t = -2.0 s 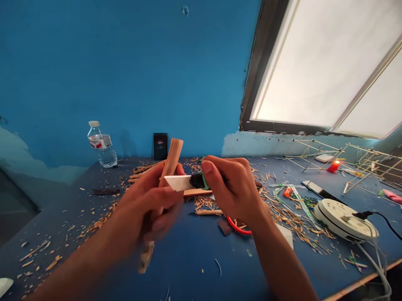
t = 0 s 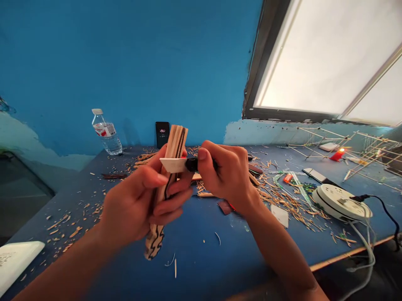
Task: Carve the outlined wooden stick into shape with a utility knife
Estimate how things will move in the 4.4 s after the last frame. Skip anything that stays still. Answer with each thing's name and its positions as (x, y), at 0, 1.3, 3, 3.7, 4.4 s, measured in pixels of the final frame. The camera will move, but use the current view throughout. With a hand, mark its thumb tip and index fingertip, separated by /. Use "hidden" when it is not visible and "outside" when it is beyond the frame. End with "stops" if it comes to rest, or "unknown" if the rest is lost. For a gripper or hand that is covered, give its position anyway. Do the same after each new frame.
wooden stick with black outline: (165, 191) (168, 205) (191, 198) (169, 214) (184, 180)
green and black utility knife: (195, 165) (215, 149) (217, 139) (198, 199) (213, 126)
left hand: (177, 174)/(181, 167) (183, 167)/(188, 182) (212, 175)/(207, 175) (194, 200)/(182, 177) (201, 158)/(195, 157)
right hand: (197, 151)/(216, 169) (209, 138)/(212, 154) (209, 139)/(213, 135) (200, 184)/(213, 203) (206, 128)/(210, 126)

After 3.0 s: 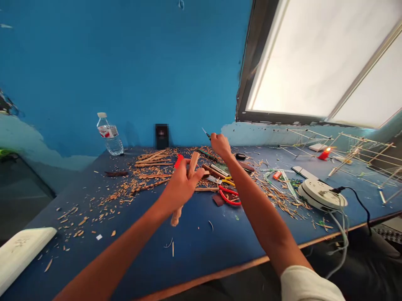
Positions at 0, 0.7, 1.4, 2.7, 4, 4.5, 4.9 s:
wooden stick with black outline: (186, 186) (167, 191) (180, 170) (144, 207) (159, 210) (161, 203) (165, 167)
green and black utility knife: (210, 138) (190, 182) (207, 126) (191, 194) (180, 208) (179, 203) (180, 157)
left hand: (204, 166)/(200, 167) (187, 179)/(178, 165) (195, 152)/(190, 152) (157, 191)/(166, 194) (170, 199)/(169, 194) (170, 194)/(170, 194) (172, 148)/(171, 151)
right hand: (203, 138)/(207, 134) (192, 170)/(203, 186) (200, 128)/(204, 126) (188, 202)/(186, 193) (175, 214)/(177, 203) (174, 205)/(180, 200) (174, 158)/(181, 157)

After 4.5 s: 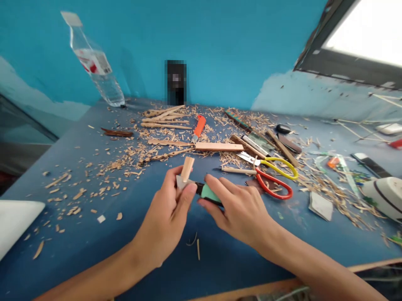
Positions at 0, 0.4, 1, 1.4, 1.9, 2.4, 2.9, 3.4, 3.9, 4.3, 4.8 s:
wooden stick with black outline: (180, 191) (186, 133) (180, 131) (177, 117) (178, 118) (183, 122) (196, 156) hidden hidden (181, 129) (178, 136)
green and black utility knife: (207, 193) (214, 118) (257, 77) (260, 84) (245, 97) (223, 101) (276, 80) hidden hidden (241, 91) (230, 57)
left hand: (195, 180)/(191, 175) (203, 96)/(198, 105) (198, 92)/(203, 102) (212, 62)/(204, 65) (232, 78)/(213, 51) (216, 71)/(200, 93) (241, 89)/(222, 122) unknown
right hand: (201, 197)/(206, 185) (206, 119)/(213, 118) (250, 70)/(246, 88) (247, 84)/(235, 84) (235, 105)/(228, 98) (213, 102)/(218, 108) (261, 71)/(254, 91) unknown

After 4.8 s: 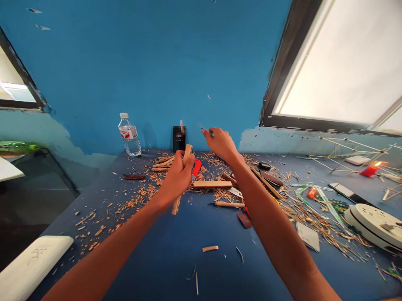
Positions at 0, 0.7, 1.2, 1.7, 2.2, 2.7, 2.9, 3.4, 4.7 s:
wooden stick with black outline: (182, 178) (181, 177) (190, 186) (198, 191) (197, 190) (196, 199) (200, 206) (204, 199) (190, 184)
green and black utility knife: (210, 133) (215, 160) (224, 136) (244, 150) (245, 154) (241, 150) (238, 154) (258, 149) (203, 162)
left hand: (193, 153)/(193, 157) (204, 158)/(197, 149) (211, 164)/(206, 167) (203, 166)/(204, 171) (209, 160)/(214, 177) (211, 170)/(218, 171) (217, 174)/(222, 176) (219, 184)/(218, 181) (199, 161)/(199, 164)
right hand: (202, 129)/(204, 139) (205, 165)/(207, 163) (219, 135)/(221, 142) (237, 136)/(230, 150) (234, 163)/(230, 161) (225, 159)/(219, 147) (221, 163)/(217, 162) (240, 153)/(228, 149) (201, 166)/(206, 161)

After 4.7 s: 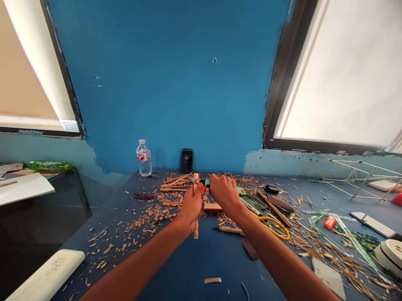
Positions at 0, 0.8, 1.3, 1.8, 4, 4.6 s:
wooden stick with black outline: (196, 205) (195, 195) (198, 201) (214, 217) (190, 199) (199, 212)
green and black utility knife: (209, 183) (226, 179) (214, 184) (225, 167) (206, 170) (237, 174)
left hand: (205, 183)/(205, 185) (213, 181)/(204, 180) (211, 182)/(210, 185) (225, 187)/(226, 190) (203, 177)/(203, 180) (215, 184)/(210, 191)
right hand: (207, 187)/(212, 182) (216, 180)/(225, 187) (214, 186)/(217, 185) (220, 173)/(225, 170) (203, 173)/(208, 168) (224, 175)/(232, 183)

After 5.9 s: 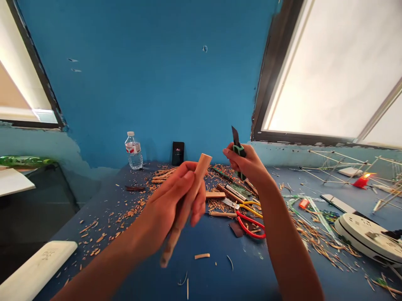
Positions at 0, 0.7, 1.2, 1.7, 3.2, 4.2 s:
wooden stick with black outline: (187, 207) (185, 199) (181, 189) hidden (183, 240) (183, 232)
green and black utility knife: (239, 150) (226, 178) (205, 180) (193, 162) hidden (223, 188)
left hand: (198, 167)/(204, 179) (200, 179)/(194, 158) (199, 175)/(188, 155) unknown
right hand: (221, 150)/(226, 160) (223, 185)/(224, 182) (204, 184)/(206, 182) (192, 165)/(197, 161) unknown

